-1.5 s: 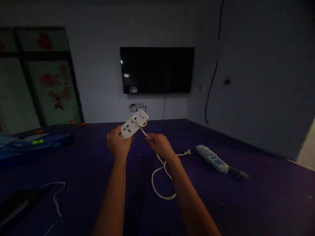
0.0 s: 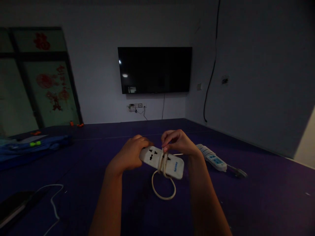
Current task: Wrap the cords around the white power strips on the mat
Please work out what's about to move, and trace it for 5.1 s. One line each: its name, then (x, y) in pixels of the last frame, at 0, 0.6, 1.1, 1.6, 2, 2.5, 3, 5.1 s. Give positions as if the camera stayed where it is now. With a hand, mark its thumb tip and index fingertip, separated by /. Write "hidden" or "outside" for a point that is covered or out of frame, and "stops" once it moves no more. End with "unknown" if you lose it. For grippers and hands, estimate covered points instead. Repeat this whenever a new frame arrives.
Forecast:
white Philips power strip with white cord: (162, 162) (161, 156) (151, 129) (128, 125) (124, 127) (146, 142) (159, 156) (137, 126)
left hand: (142, 158)/(154, 152) (143, 157)/(154, 143) (143, 142)/(140, 126) (127, 137)/(119, 127) (120, 139)/(114, 128) (131, 145)/(139, 136) (139, 154)/(154, 146) unknown
right hand: (162, 151)/(163, 147) (162, 140)/(161, 140) (154, 133)/(154, 134) (141, 141)/(143, 149) (144, 144)/(143, 147) (152, 139)/(153, 139) (161, 143)/(162, 139) (144, 146)/(142, 146)

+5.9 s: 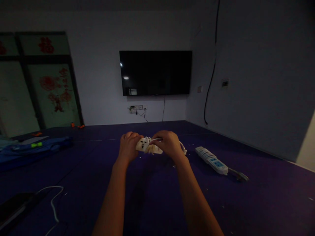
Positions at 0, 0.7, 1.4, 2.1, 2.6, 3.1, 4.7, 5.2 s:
white Philips power strip with white cord: (149, 146) (166, 162) (160, 134) (130, 127) (130, 129) (122, 131) (178, 155) (150, 125)
left hand: (134, 147)/(144, 139) (146, 157)/(161, 147) (154, 150)/(149, 128) (134, 139)/(123, 131) (127, 141)/(118, 131) (120, 143)/(111, 132) (156, 152)/(165, 125) (147, 139)/(133, 120)
right hand: (150, 142)/(152, 141) (161, 145)/(162, 143) (154, 135)/(152, 137) (144, 145)/(146, 153) (148, 148)/(146, 151) (154, 146)/(152, 149) (169, 129)/(168, 134) (150, 139)/(149, 144)

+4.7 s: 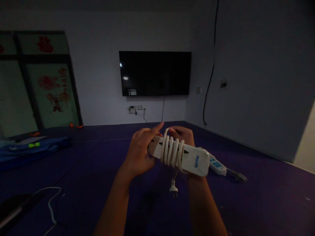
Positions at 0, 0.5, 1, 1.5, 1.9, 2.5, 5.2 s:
white Philips power strip with white cord: (177, 155) (150, 125) (134, 123) (132, 131) (141, 136) (165, 156) (161, 128)
left hand: (155, 152)/(164, 125) (146, 140)/(133, 121) unknown
right hand: (168, 130)/(167, 134) (150, 139)/(148, 145) (146, 152)/(142, 153) (154, 149)/(148, 151) (154, 139)/(149, 139) (166, 135)/(163, 134) (158, 134)/(159, 131)

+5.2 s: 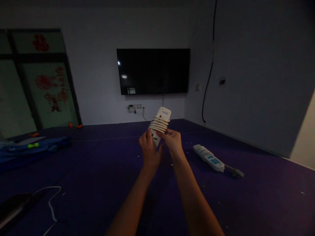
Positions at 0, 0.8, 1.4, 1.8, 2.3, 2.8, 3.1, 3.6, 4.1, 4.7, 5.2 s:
white Philips power strip with white cord: (159, 126) (186, 159) (186, 159) (187, 159) (187, 160) (184, 158) (185, 158) stops
left hand: (163, 142)/(149, 129) (145, 136)/(138, 130) (145, 136)/(138, 130) (143, 136)/(137, 130) (140, 136)/(134, 130) (139, 136)/(133, 130) (138, 136)/(131, 130) (137, 136)/(131, 131) (135, 136)/(128, 131) (134, 135)/(127, 131) (131, 134)/(124, 131)
right hand: (156, 132)/(158, 130) (190, 157)/(196, 157) unknown

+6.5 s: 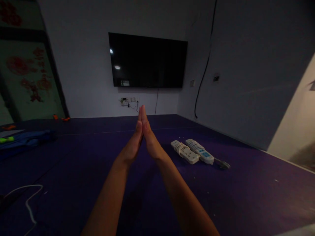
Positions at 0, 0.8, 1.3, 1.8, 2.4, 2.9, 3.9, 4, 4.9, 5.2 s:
left hand: (138, 120)/(147, 111) (136, 178)/(136, 113) (130, 127)/(122, 119) (85, 115)/(90, 136) (97, 126)/(95, 132) (93, 129)/(90, 137) (89, 128)/(92, 130) (90, 121)/(97, 127) (84, 126)/(81, 120) (91, 123)/(91, 123)
right hand: (144, 123)/(142, 106) (135, 182)/(135, 111) (146, 127)/(147, 119) (188, 111)/(189, 126) (202, 124)/(200, 125) (201, 128)/(200, 128) (200, 124)/(199, 117) (201, 123)/(191, 123) (179, 149)/(185, 142) (176, 155)/(185, 142)

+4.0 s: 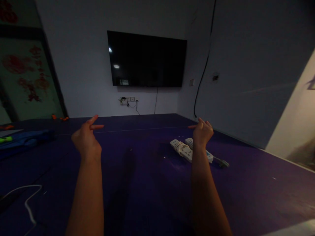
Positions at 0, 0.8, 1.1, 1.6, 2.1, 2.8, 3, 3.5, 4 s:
white Philips power strip with white cord: (184, 150) (182, 149) (181, 149) (181, 149) (185, 144) (163, 126) (152, 127) (148, 128) (139, 131)
left hand: (89, 120)/(96, 126) (83, 126)/(80, 119) (90, 122)/(90, 123) (86, 128)/(74, 140) (90, 128)/(79, 137) (135, 127)/(133, 131) (146, 135)/(142, 130) (148, 129)/(150, 133) (144, 127)/(145, 130)
right hand: (200, 122)/(191, 122) (179, 148)/(184, 141) (175, 154)/(184, 141) (179, 153)/(184, 143) (181, 147)/(186, 139) (158, 126)/(163, 118) (148, 126)/(150, 120) (145, 127)/(149, 120) (137, 138)/(142, 120)

